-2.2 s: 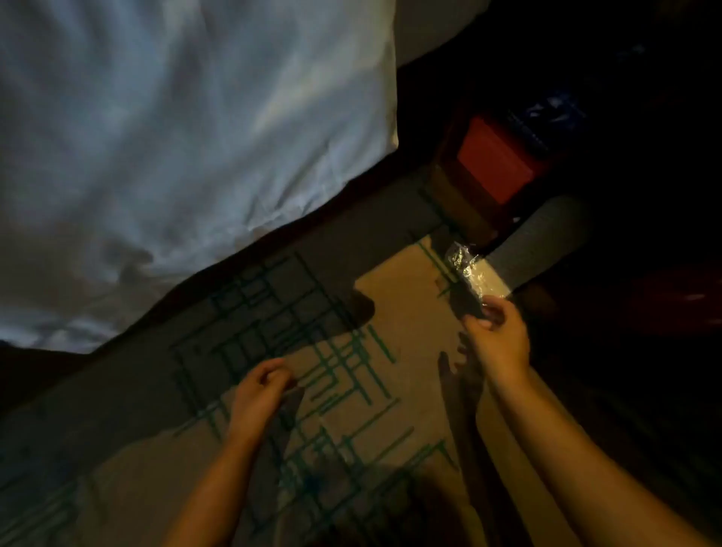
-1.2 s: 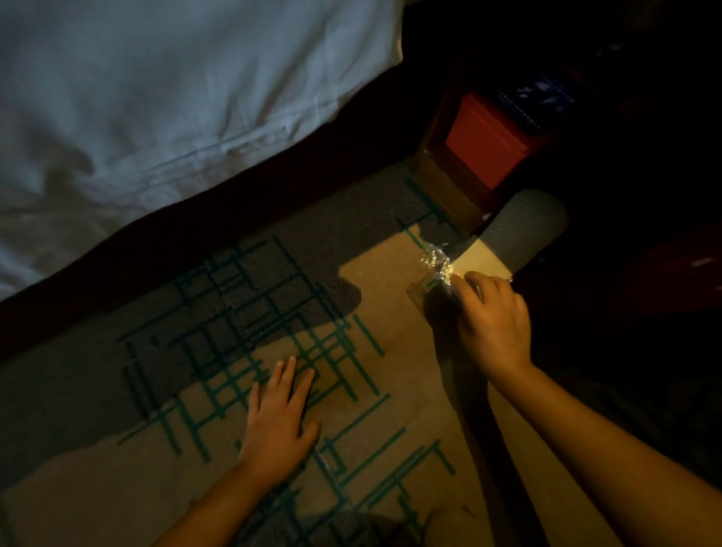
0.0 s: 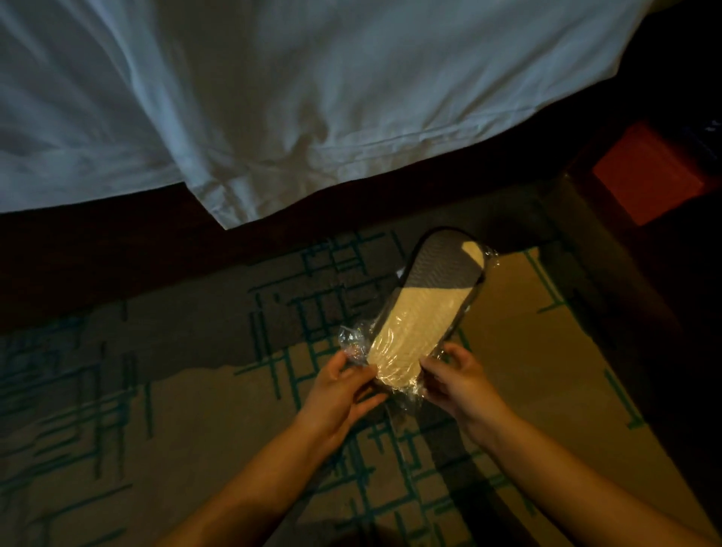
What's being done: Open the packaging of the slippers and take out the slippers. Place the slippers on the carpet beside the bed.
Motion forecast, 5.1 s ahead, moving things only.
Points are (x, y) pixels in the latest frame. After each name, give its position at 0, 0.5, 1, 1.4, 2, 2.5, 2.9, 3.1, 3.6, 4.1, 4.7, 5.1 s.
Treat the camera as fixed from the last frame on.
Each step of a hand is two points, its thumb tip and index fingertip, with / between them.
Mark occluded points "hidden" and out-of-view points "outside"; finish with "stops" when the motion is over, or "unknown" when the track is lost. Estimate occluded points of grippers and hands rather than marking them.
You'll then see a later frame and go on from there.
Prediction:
white slipper with grey trim: (426, 307) (441, 309) (440, 309) (412, 323) (337, 328) (326, 325) (351, 339) (386, 332) (390, 309) (384, 323) (380, 349) (421, 348)
clear plastic slipper bag: (420, 316) (436, 319) (434, 327) (411, 345) (345, 342) (336, 335) (271, 333) (240, 347) (240, 369) (174, 379) stops
left hand: (378, 365)/(379, 348) (376, 357)/(384, 339) (386, 401)/(390, 393) (333, 345)/(326, 337) (330, 359)/(335, 349) (326, 357)/(327, 351) (267, 354)/(284, 352) (241, 366)/(246, 362) (274, 431)/(270, 428) (270, 435)/(256, 401) (313, 405)/(317, 348) (350, 409)/(365, 370)
right hand: (419, 360)/(424, 344) (438, 362)/(446, 337) (443, 352)/(443, 336) (440, 368)/(433, 343) (438, 347)/(435, 339) (400, 366)/(397, 355) (440, 348)/(438, 341) (471, 341)/(475, 334) (476, 334)/(470, 326) (471, 340)/(465, 330) (467, 338)/(457, 329) (503, 314)/(491, 318)

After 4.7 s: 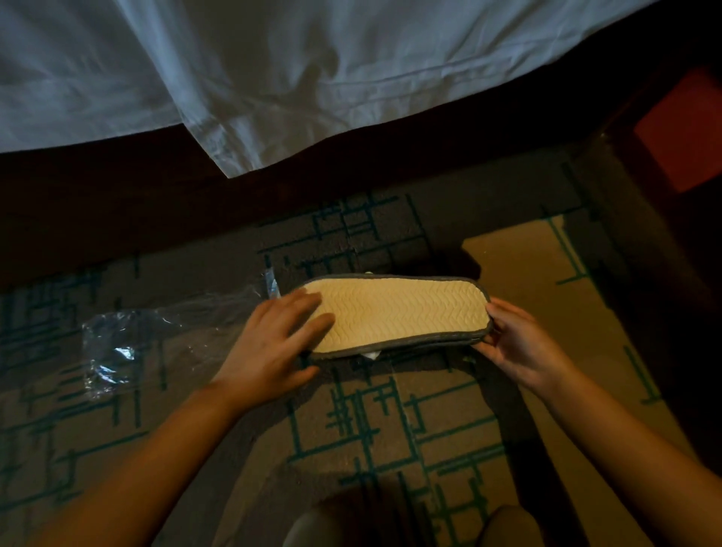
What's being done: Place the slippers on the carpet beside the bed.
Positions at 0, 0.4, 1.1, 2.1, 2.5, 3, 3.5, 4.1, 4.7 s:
white slipper with grey trim: (389, 312) (431, 314) (414, 296) (377, 279) (363, 309) (365, 307) (364, 304) (354, 288) (348, 282)
white slipper with grey trim: hidden (440, 333) (431, 300) (449, 289) (447, 296) (445, 300) (435, 292) (426, 269) (423, 264)
left hand: (319, 366)/(325, 310) (357, 372)/(373, 335) (395, 346)/(394, 311) (360, 338)/(361, 320) (360, 366)/(358, 362) (392, 409)/(376, 354) (382, 409)/(374, 351) (375, 380)/(367, 327) (374, 383)/(366, 331)
right hand: (480, 306)/(471, 296) (521, 282)/(507, 286) (414, 346)/(424, 313) (438, 327)/(433, 303) (433, 376)/(421, 325) (459, 411)/(441, 355) (457, 384)/(430, 339) (447, 348)/(417, 313) (441, 344)/(417, 309)

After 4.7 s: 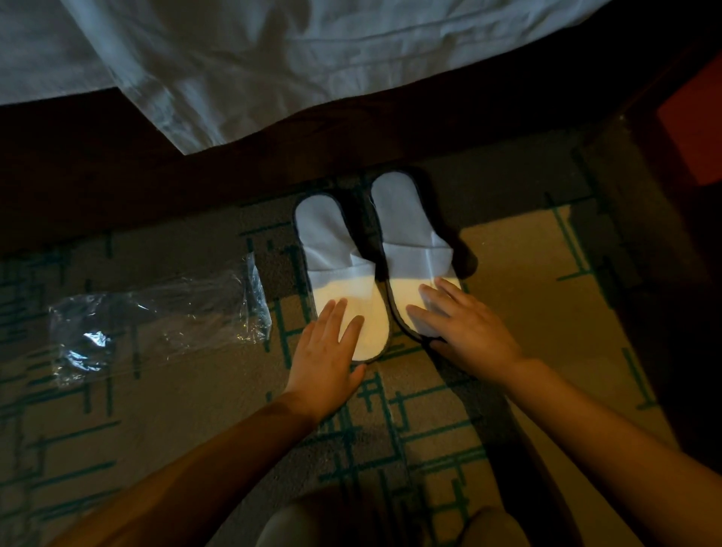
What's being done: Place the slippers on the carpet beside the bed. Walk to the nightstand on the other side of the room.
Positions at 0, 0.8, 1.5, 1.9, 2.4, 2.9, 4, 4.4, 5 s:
white slipper with grey trim: (415, 256) (405, 240) (405, 240) (405, 240) (405, 240) (405, 240) hidden hidden hidden
left hand: (359, 378)/(352, 324) (353, 370)/(341, 352) unknown
right hand: (430, 341)/(408, 302) (450, 351)/(456, 340) unknown

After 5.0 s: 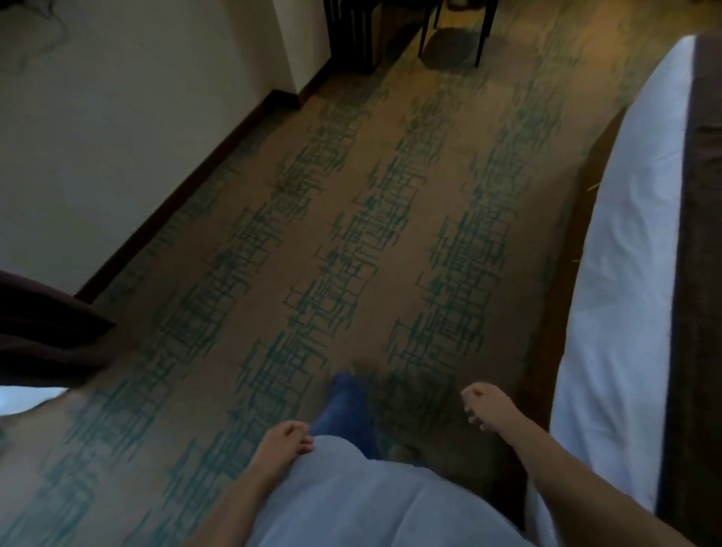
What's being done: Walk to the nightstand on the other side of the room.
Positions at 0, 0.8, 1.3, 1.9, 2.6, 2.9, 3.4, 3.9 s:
left hand: (300, 432)/(310, 439) (352, 169)/(358, 170) (423, 125)/(429, 123) (461, 27)/(464, 31) outside outside outside outside
right hand: (467, 394)/(462, 400) (455, 249)/(453, 252) (544, 142)/(539, 148) (545, 88)/(542, 86) (622, 7)/(619, 6) outside outside outside

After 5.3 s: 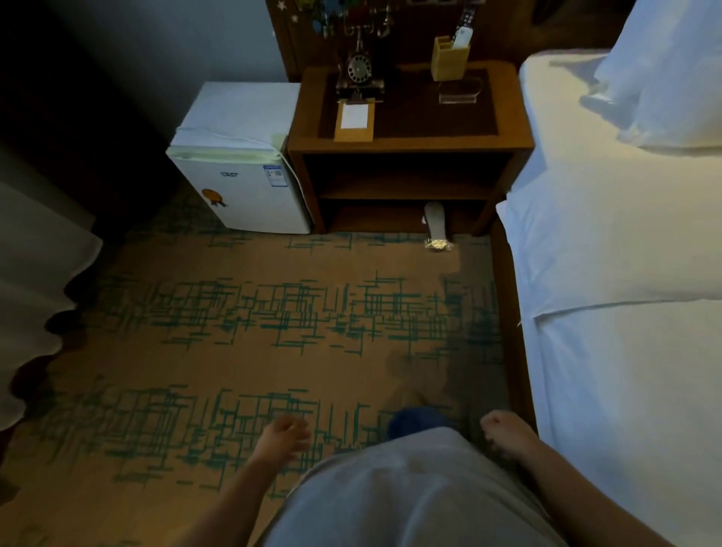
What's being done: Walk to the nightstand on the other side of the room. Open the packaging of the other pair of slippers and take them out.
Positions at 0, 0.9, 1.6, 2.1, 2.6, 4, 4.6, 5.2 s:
stacked pair of white slippers: (435, 226) (435, 226) (435, 226) (435, 226) (435, 226) (412, 242) (403, 252) (406, 247)
clear plastic slipper bag: (437, 230) (437, 230) (437, 230) (437, 230) (437, 230) (411, 245) (402, 255) (405, 250)
left hand: (299, 424)/(309, 430) (312, 213)/(319, 213) (360, 241)/(362, 241) (378, 268)/(381, 267) (392, 255)/(388, 246) (400, 255)/(401, 255) (392, 265)/(395, 262) (389, 260)/(392, 256)
right hand: (484, 422)/(482, 435) (426, 275)/(421, 281) (431, 247)/(427, 249) (432, 277)/(430, 278) (440, 250)/(445, 244) (406, 273)/(406, 255) (406, 263)/(411, 263) (408, 261)/(410, 258)

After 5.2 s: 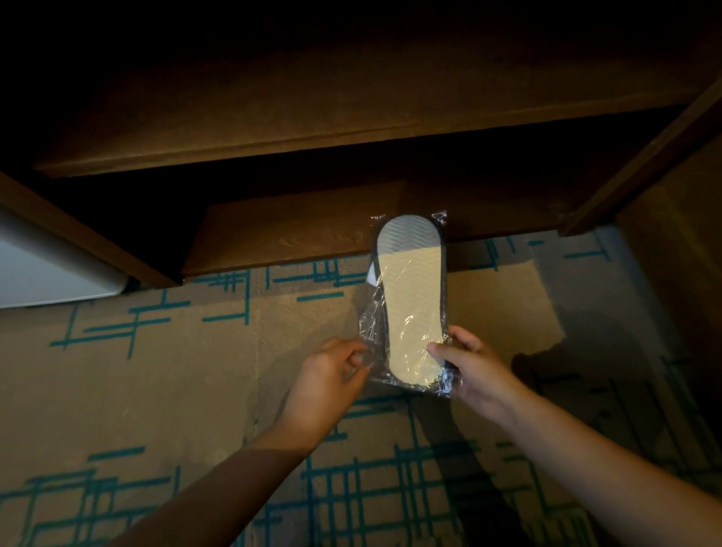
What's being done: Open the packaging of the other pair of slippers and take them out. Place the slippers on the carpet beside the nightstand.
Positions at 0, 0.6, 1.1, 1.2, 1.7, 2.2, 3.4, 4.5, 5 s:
stacked pair of white slippers: (411, 301) (403, 297) (426, 291) (435, 286) (354, 296) (304, 298) (397, 289) (380, 297) (375, 325)
clear plastic slipper bag: (406, 308) (398, 305) (419, 306) (424, 308) (360, 314) (311, 316) (226, 338) (184, 352) (180, 358)
left hand: (365, 362)/(371, 343) (360, 353)/(365, 342) (377, 379)/(383, 370) (375, 399)/(376, 395) (341, 326)/(345, 313) (311, 323)/(308, 316) (242, 341)/(253, 343) (291, 397)/(283, 357) (306, 372)/(311, 330)
right hand: (427, 350)/(426, 329) (417, 347)/(420, 324) (431, 332)/(432, 322) (437, 325)/(439, 314) (394, 350)/(388, 324) (390, 346)/(391, 343) (484, 313)/(484, 302) (470, 317)/(476, 303) (469, 314)/(462, 302)

